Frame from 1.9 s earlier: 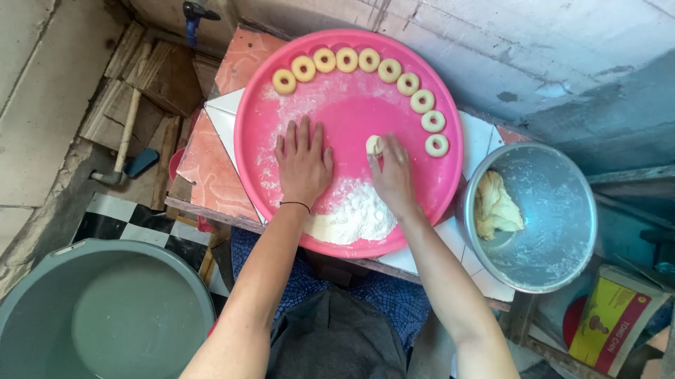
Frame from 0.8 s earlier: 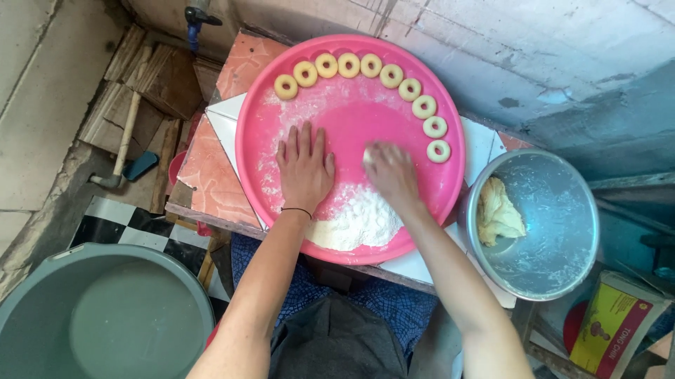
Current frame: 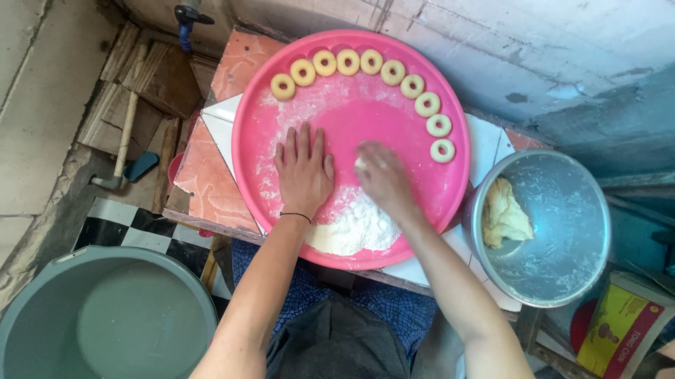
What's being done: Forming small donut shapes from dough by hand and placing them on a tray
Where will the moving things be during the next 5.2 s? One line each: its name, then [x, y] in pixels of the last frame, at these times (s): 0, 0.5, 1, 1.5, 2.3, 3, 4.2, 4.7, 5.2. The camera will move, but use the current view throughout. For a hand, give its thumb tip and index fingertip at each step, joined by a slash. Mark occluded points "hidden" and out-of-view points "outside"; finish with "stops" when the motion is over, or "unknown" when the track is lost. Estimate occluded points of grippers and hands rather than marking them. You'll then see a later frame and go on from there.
small dough ball: [362, 164] [378, 158] [372, 147] hidden hidden [376, 152] hidden hidden hidden
right hand: [355, 169]/[355, 147] [390, 165]/[395, 145] [400, 176]/[408, 163] [362, 161]/[358, 150] [332, 170]/[328, 143] [369, 151]/[378, 134] [341, 128]/[345, 110] [341, 124]/[350, 110] [347, 123]/[355, 107]

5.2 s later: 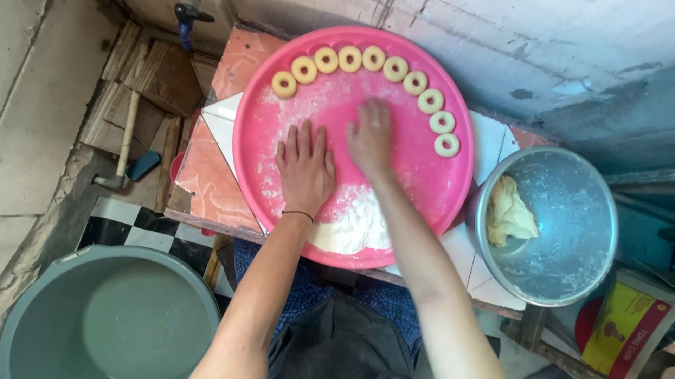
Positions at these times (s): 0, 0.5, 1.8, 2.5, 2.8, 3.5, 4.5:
small dough ball: hidden hidden [362, 160] [374, 137] [355, 157] [375, 139] [377, 143]
right hand: [350, 122]/[358, 106] [356, 125]/[367, 110] [350, 178]/[349, 161] [363, 136]/[377, 117] [343, 175]/[342, 158] [366, 139]/[378, 123] [368, 146]/[380, 131]

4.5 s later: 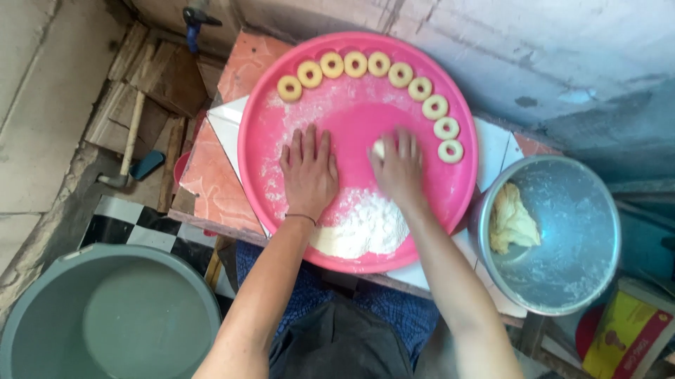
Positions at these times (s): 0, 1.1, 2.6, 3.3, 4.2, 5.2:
right hand: [371, 152]/[383, 136] [367, 136]/[382, 123] [364, 148]/[375, 131] [339, 145]/[340, 129] [358, 132]/[367, 116] [367, 135]/[375, 117]

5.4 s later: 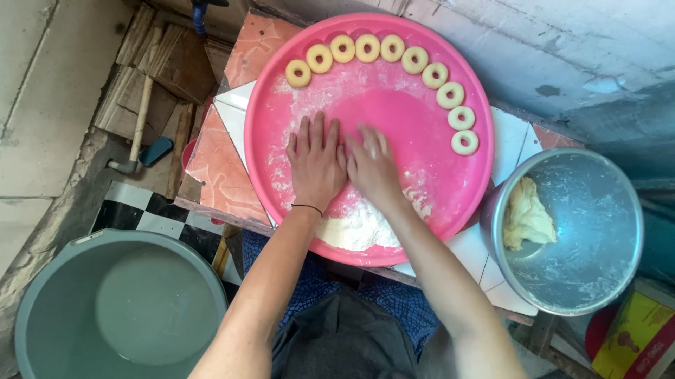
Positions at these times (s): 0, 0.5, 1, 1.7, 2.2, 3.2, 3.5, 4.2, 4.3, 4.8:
small dough ball: hidden hidden hidden [386, 147] [386, 147] [380, 143] [388, 127] [382, 142] [379, 146] [389, 138]
right hand: [350, 155]/[346, 137] [351, 149]/[349, 133] [347, 150]/[345, 132] [394, 135]/[421, 103] [382, 148]/[405, 118] [375, 148]/[390, 124] [381, 130]/[395, 115] [372, 147]/[384, 133] [370, 151]/[381, 136] [383, 139]/[389, 124]

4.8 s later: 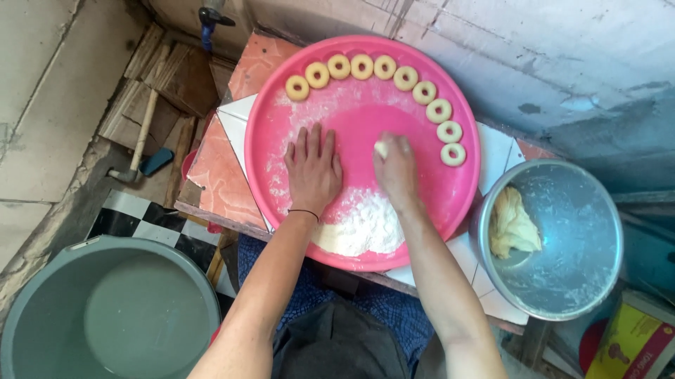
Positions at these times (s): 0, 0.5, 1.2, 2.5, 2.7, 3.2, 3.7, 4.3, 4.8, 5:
small dough ball: [381, 148] [391, 141] [372, 146] [373, 158] [373, 160] [379, 152] [394, 151] [386, 140] hidden hidden
right hand: [376, 149]/[381, 135] [384, 143]/[397, 125] [363, 160]/[372, 135] [338, 157]/[338, 133] [368, 162]/[370, 147] [371, 155]/[381, 137] [380, 154]/[397, 138] [375, 137]/[389, 119] [372, 134]/[385, 116] [344, 166]/[344, 148]

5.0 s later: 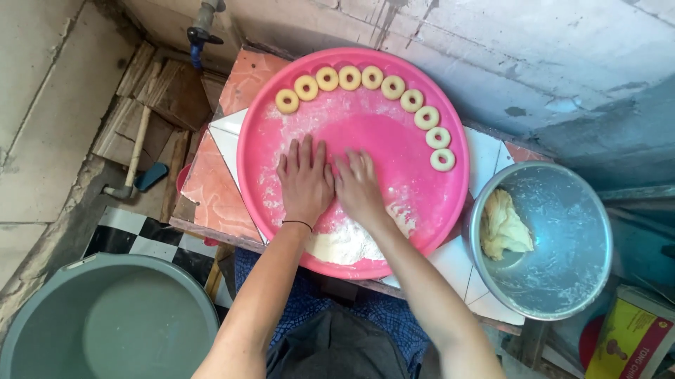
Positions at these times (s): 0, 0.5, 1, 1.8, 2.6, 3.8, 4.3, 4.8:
small dough ball: hidden hidden hidden [382, 154] [354, 175] [375, 163] [375, 165] [371, 168]
right hand: [337, 175]/[336, 158] [338, 177]/[338, 160] [336, 177]/[335, 159] [370, 153]/[385, 134] [340, 187]/[339, 170] [364, 169]/[380, 151] [367, 171]/[378, 154] [366, 176]/[371, 160]

